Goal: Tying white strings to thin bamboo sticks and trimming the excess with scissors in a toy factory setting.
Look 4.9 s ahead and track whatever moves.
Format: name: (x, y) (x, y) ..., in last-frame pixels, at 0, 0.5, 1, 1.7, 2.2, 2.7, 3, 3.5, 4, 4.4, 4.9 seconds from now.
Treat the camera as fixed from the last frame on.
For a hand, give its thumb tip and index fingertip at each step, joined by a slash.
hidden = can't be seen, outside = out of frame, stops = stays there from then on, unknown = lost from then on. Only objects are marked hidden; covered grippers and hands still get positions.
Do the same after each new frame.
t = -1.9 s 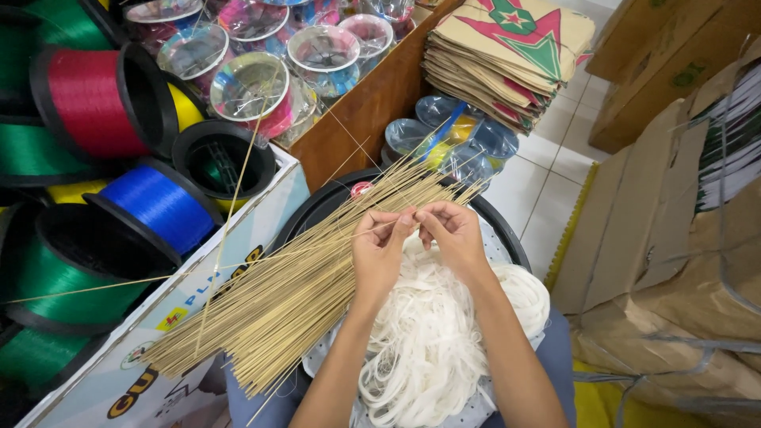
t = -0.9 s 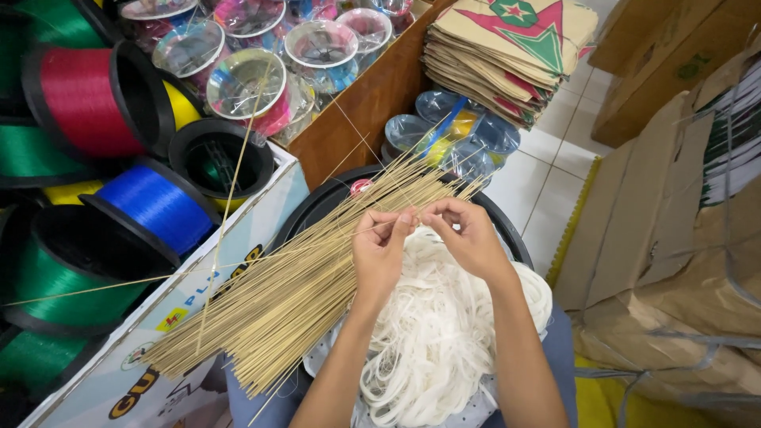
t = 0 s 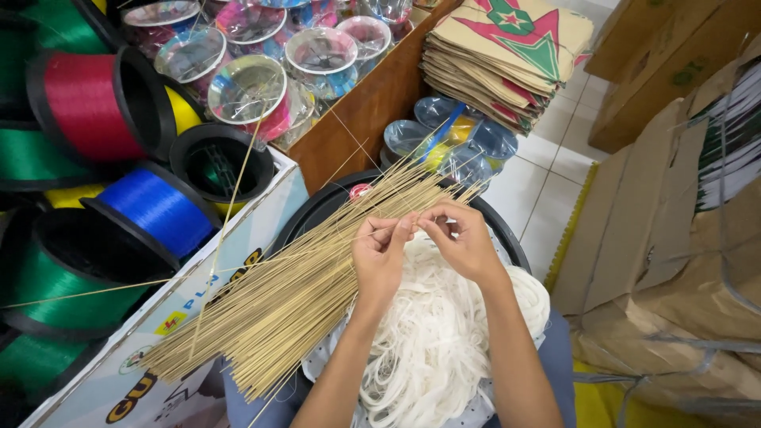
left hand: (412, 218)/(404, 222) (417, 224)/(408, 226) (406, 218)/(398, 222) (410, 221)/(401, 226) (409, 219)/(400, 223) (410, 218)/(401, 224) (411, 218)/(403, 222) (412, 221)/(403, 224) (407, 219)/(397, 225) (401, 219)/(390, 226) (399, 219)/(388, 226)
right hand: (418, 219)/(416, 223) (426, 211)/(424, 213) (416, 240)/(418, 243) (442, 210)/(441, 206) (424, 222)/(431, 200) (417, 222)/(420, 206) (417, 223)/(418, 206) (418, 225)/(424, 200) (418, 234)/(422, 219) (426, 242)/(417, 237) (434, 246)/(416, 245)

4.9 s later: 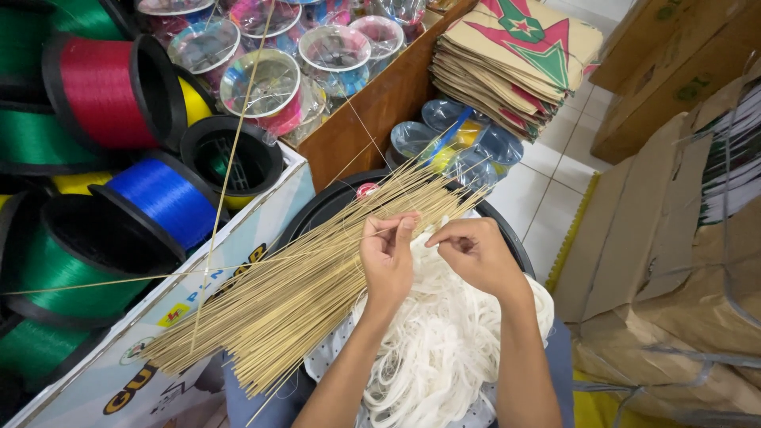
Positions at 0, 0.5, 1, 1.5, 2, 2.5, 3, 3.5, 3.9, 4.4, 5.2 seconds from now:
right hand: (444, 247)/(425, 245) (435, 256)/(424, 258) (444, 249)/(429, 238) (423, 230)/(418, 205) (443, 237)/(437, 240) (435, 212)/(437, 203) (427, 217)/(436, 199) (424, 217)/(432, 202) (418, 221)/(423, 206) (419, 224)/(424, 200) (423, 227)/(429, 204)

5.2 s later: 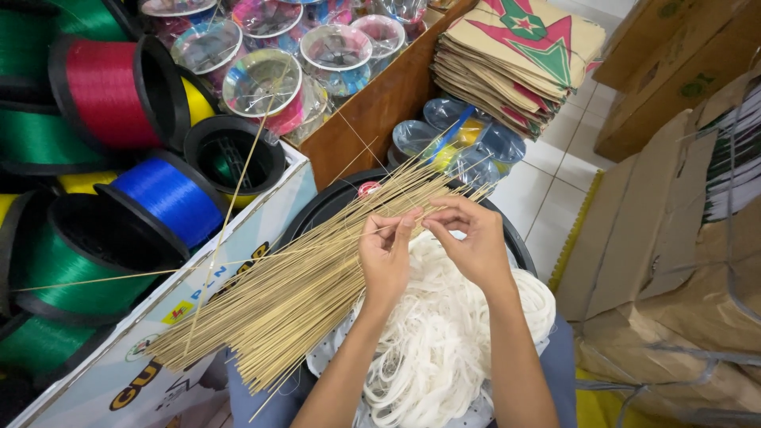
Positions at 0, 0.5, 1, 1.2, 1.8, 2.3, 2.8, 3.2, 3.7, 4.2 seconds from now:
right hand: (423, 225)/(429, 203) (428, 235)/(420, 225) (436, 239)/(430, 237) (443, 239)/(438, 239) (433, 249)/(432, 252) (448, 232)/(444, 237) (452, 223)/(447, 218) (449, 238)/(441, 235) (447, 216)/(440, 211) (428, 217)/(439, 205)

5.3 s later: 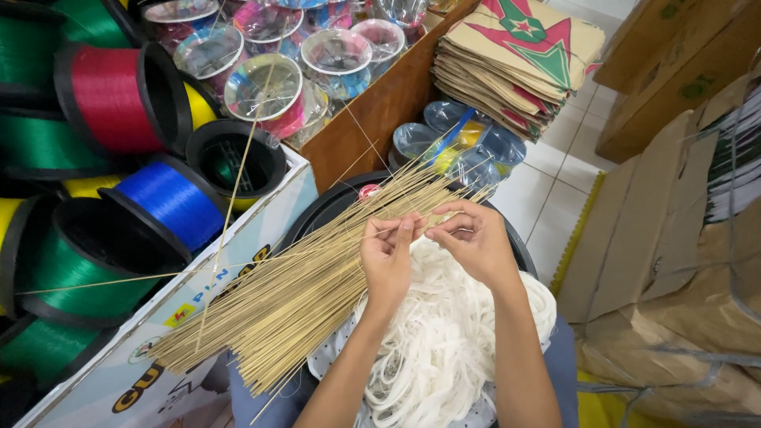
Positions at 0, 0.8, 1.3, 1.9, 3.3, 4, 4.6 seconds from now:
right hand: (428, 236)/(434, 210) (431, 230)/(436, 218) (469, 216)/(468, 207) (437, 231)/(430, 230) (427, 223)/(435, 207) (438, 224)/(432, 219) (433, 239)/(433, 242)

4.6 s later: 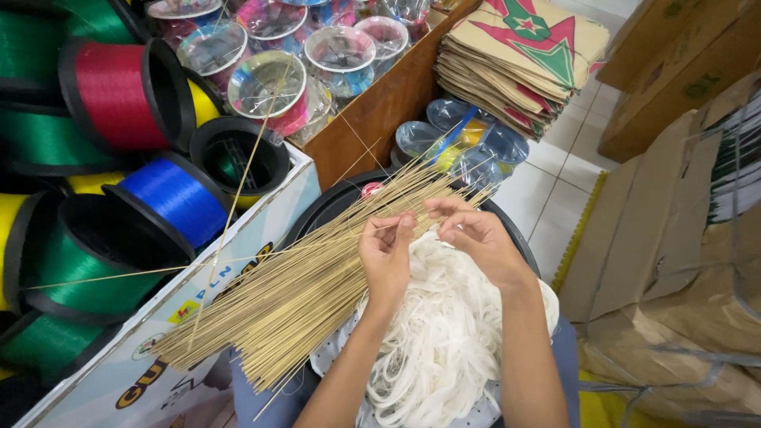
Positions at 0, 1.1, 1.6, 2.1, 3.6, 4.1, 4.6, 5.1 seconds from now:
bamboo cross kite frame with string: (213, 264) (217, 263) (215, 264) (213, 263) (216, 263) (198, 263) (182, 263) (180, 264)
left hand: (412, 217)/(402, 221) (414, 218)/(405, 222) (409, 218)/(401, 222) (408, 217)/(400, 223) (416, 221)/(407, 225) (401, 219)/(391, 224) (391, 217)/(379, 222) (405, 220)/(377, 231)
right hand: (437, 237)/(437, 240) (422, 223)/(429, 206) (421, 230)/(429, 205) (438, 229)/(431, 220) (453, 205)/(454, 201) (538, 189)/(541, 189) (507, 206)/(509, 209) (503, 234)/(498, 235)

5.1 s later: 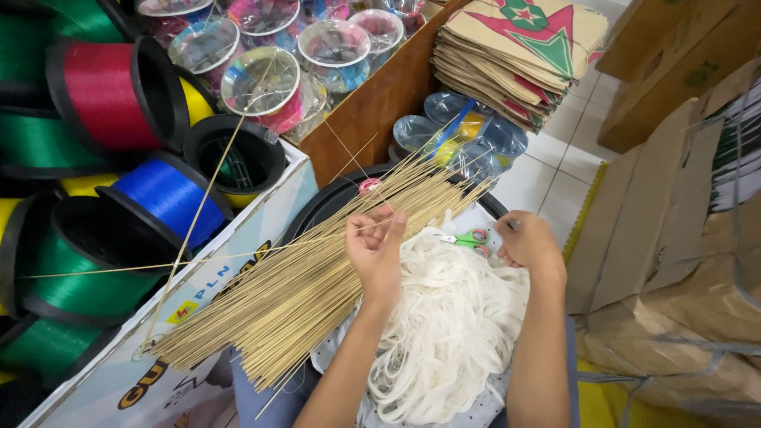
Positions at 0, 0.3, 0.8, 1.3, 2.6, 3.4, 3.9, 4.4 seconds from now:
green-handled scissors: (465, 240) (465, 240) (468, 242) (483, 218) (432, 229) (412, 247) (411, 245) (437, 229)
left hand: (402, 215)/(374, 227) (401, 213)/(386, 240) (402, 216)/(390, 226) (400, 222)/(384, 237) (400, 222)/(383, 211) stops
right hand: (502, 227)/(497, 229) (481, 242)/(468, 225) (481, 257)/(468, 240) (506, 229)/(483, 206) (442, 252)/(414, 221) (424, 273)/(398, 222) (422, 274)/(394, 221) (442, 253)/(424, 205)

